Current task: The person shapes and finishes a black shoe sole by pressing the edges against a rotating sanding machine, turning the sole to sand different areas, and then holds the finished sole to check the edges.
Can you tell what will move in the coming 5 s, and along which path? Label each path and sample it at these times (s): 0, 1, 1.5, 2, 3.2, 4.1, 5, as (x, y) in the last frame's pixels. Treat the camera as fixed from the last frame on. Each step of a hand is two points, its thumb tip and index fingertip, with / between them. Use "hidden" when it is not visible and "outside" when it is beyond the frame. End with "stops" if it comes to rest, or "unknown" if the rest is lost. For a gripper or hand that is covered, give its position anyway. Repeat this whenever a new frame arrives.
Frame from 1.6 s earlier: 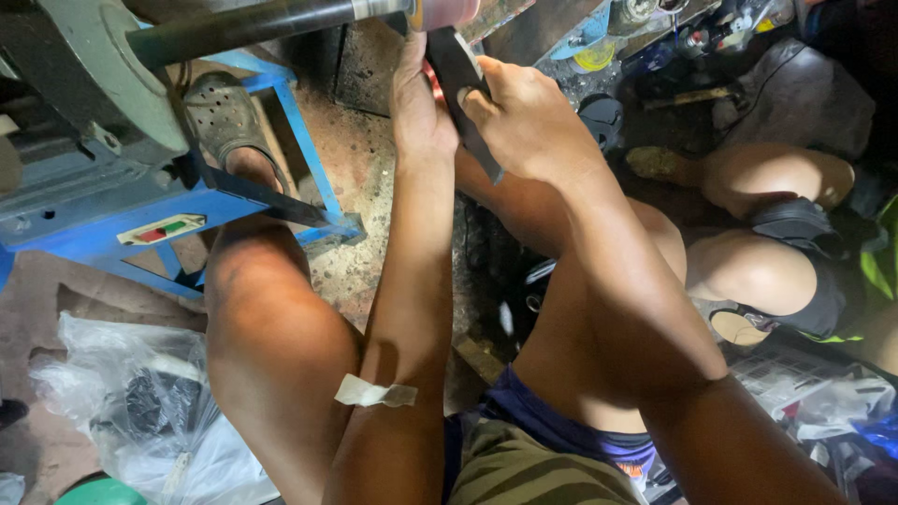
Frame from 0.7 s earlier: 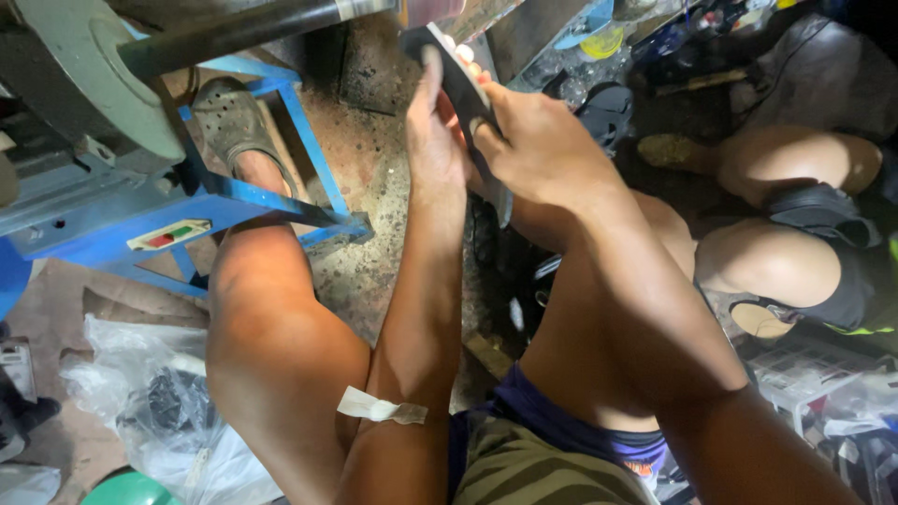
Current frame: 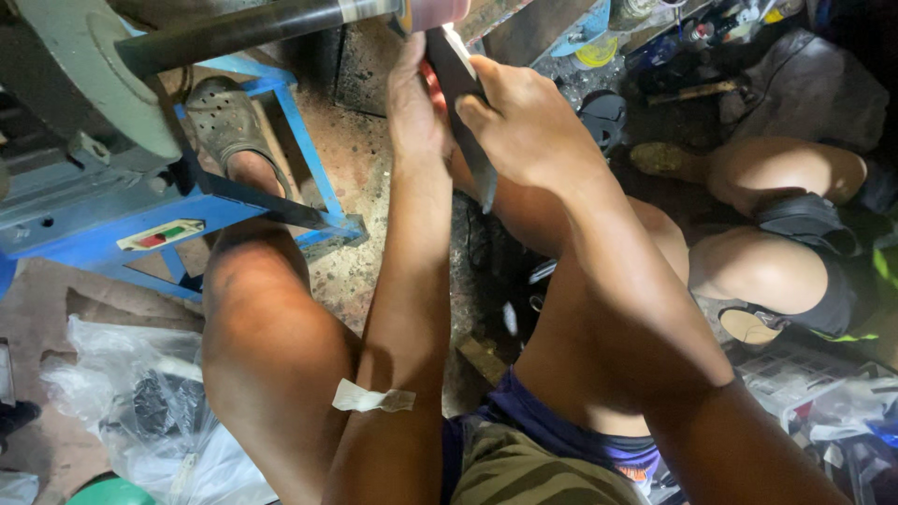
black shoe sole: (464, 109) (485, 127) (486, 149) (475, 141) (367, 50) (395, 43) (391, 45)
left hand: (411, 38)/(431, 37) (421, 47)/(453, 51) (438, 62)/(455, 62) (437, 119)/(440, 106) (397, 71)/(392, 67) (420, 47)/(407, 51) (415, 53)/(405, 48)
right hand: (464, 100)/(467, 80) (495, 146)/(495, 124) (477, 147)/(495, 102) (483, 118)/(478, 117) (440, 86)/(428, 84) (446, 41)/(449, 35) (438, 37)/(442, 52)

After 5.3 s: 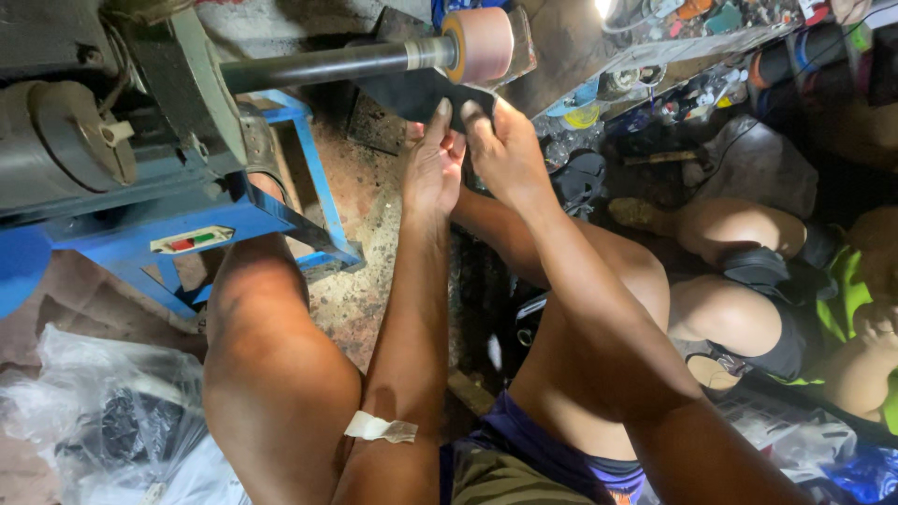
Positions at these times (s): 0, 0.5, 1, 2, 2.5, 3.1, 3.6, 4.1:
black shoe sole: (418, 93) (416, 89) (434, 94) (396, 137) (393, 149) (390, 152) (382, 146) (386, 115)
left hand: (445, 106)/(428, 119) (440, 100)/(430, 94) (459, 108)/(449, 118) (416, 123)/(434, 118) (411, 133)/(419, 122) (413, 135)/(433, 125) (410, 130)/(419, 120) (413, 131)/(396, 123)
right hand: (463, 100)/(447, 101) (469, 98)/(463, 104) (489, 112)/(483, 102) (465, 99)/(466, 95) (465, 100)/(466, 83) (466, 105)/(465, 73) (467, 96)/(464, 77) (455, 147)/(448, 131)

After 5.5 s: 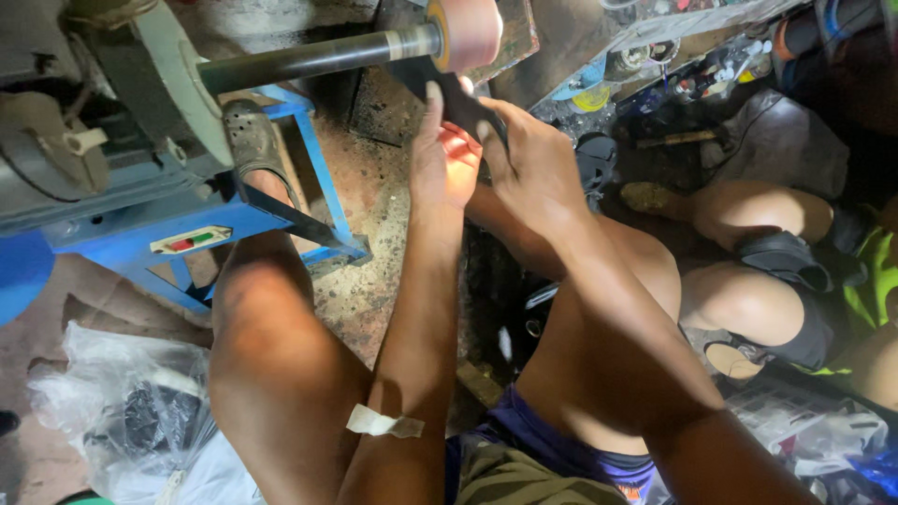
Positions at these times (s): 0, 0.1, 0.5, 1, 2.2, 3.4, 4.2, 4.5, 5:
black shoe sole: (452, 98) (452, 109) (462, 112) (453, 97) (475, 123) (465, 105) (466, 131) (459, 122) (458, 108)
left hand: (431, 96)/(451, 99) (431, 96)/(442, 91) (443, 93)/(457, 89) (425, 67)/(453, 79) (449, 88)/(470, 88) (432, 81)/(465, 88) (447, 105)/(468, 113) (436, 89)/(459, 98) (437, 76)/(452, 74)
right hand: (480, 125)/(482, 99) (483, 167)/(492, 136) (476, 130)/(464, 147) (471, 100)/(468, 130) (489, 142)/(488, 165) (486, 103)/(465, 134) (477, 136)/(467, 163) (464, 132)/(461, 156) (470, 106)/(460, 140)

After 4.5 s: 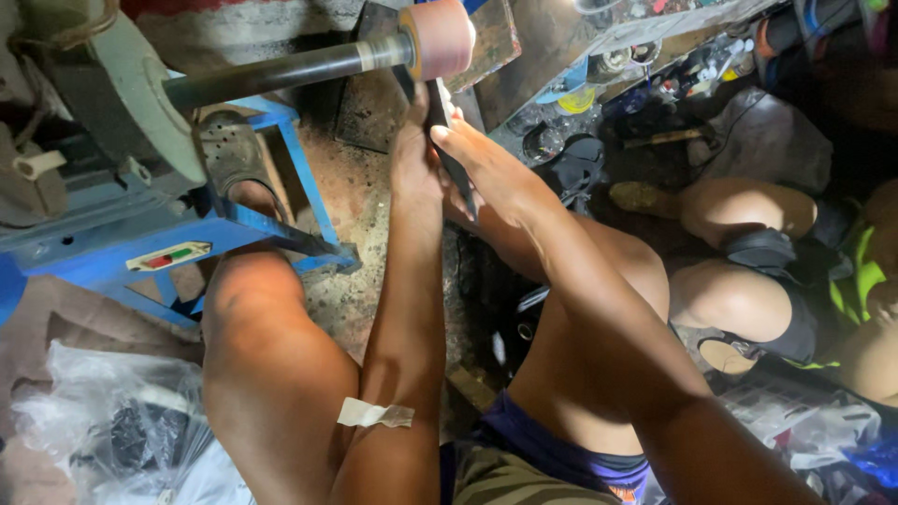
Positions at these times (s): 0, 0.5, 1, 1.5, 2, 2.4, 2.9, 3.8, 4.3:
black shoe sole: (436, 119) (435, 105) (448, 125) (450, 141) (440, 111) (446, 132) (459, 148) (444, 139) (452, 160)
left hand: (412, 87)/(437, 96) (413, 73)/(429, 72) (421, 87)/(434, 80) (419, 88)/(433, 81) (415, 71)/(430, 73) (411, 82)/(429, 78) (425, 87)/(441, 77) (412, 68)/(442, 73) (422, 81)/(443, 86)
right hand: (440, 130)/(439, 154) (444, 103)/(436, 138) (455, 129)/(446, 151) (464, 147)/(447, 155) (455, 89)/(440, 131) (456, 113)/(442, 143) (470, 142)/(447, 122) (439, 95)/(429, 110) (456, 127)/(456, 101)

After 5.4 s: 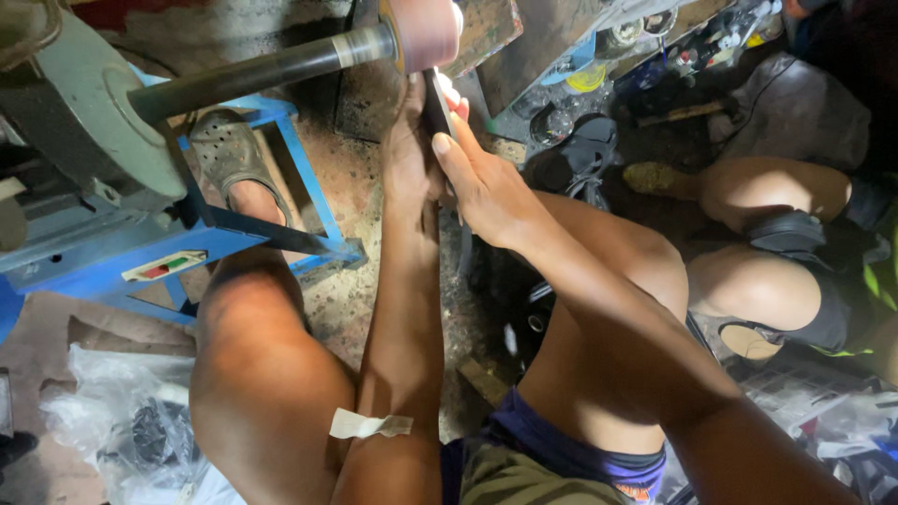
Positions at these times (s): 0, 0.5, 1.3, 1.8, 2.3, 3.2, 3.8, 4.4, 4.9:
black shoe sole: (441, 129) (447, 183) (443, 174) (448, 172) (452, 170) (437, 173) (435, 168) stops
left hand: (410, 75)/(433, 77) (422, 96)/(450, 107) (414, 70)/(438, 60) (415, 71)/(442, 67) (421, 82)/(453, 86) (418, 95)/(439, 113) (415, 84)/(437, 89) (421, 82)/(440, 95) (413, 81)/(434, 91)
right hand: (445, 142)/(446, 103) (453, 154)/(463, 139) (432, 95)/(445, 90) (441, 117)/(448, 117) (449, 135)/(455, 131) (430, 100)/(429, 101) (432, 78)/(439, 87) (445, 92)/(436, 70) (434, 72)/(436, 78)

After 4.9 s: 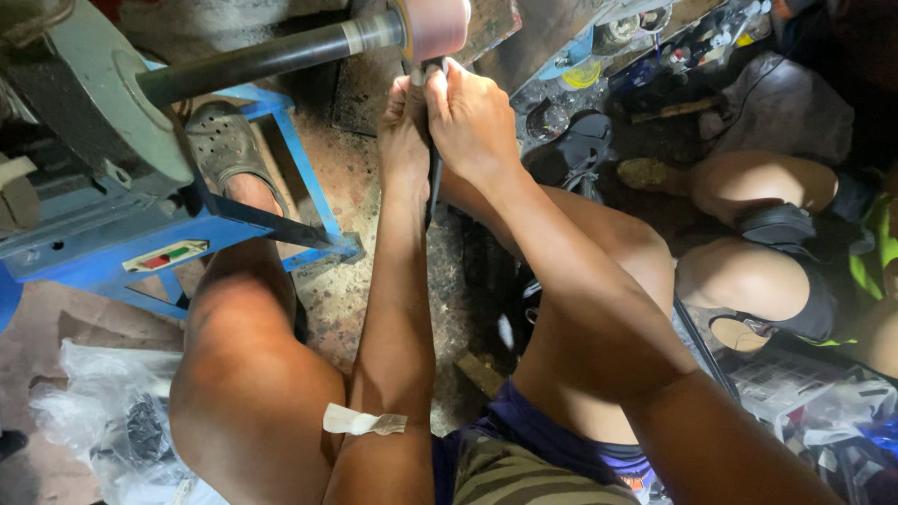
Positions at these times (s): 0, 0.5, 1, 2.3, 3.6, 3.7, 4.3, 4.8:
black shoe sole: (434, 157) (437, 159) (445, 150) (443, 167) (375, 100) (376, 102) (377, 98) (379, 88)
left hand: (412, 77)/(433, 86) (418, 78)/(436, 93) (436, 87)/(439, 99) (416, 100)/(438, 91) (398, 91)/(400, 83) (397, 87)/(400, 83) (401, 86)/(411, 86) (401, 79)/(414, 80)
right hand: (434, 67)/(436, 73) (439, 76)/(439, 79) (457, 104)/(447, 77) (439, 79)/(440, 79) (430, 77)/(428, 77) (430, 72)/(430, 76) (434, 76)/(434, 76) (435, 81)/(430, 74)

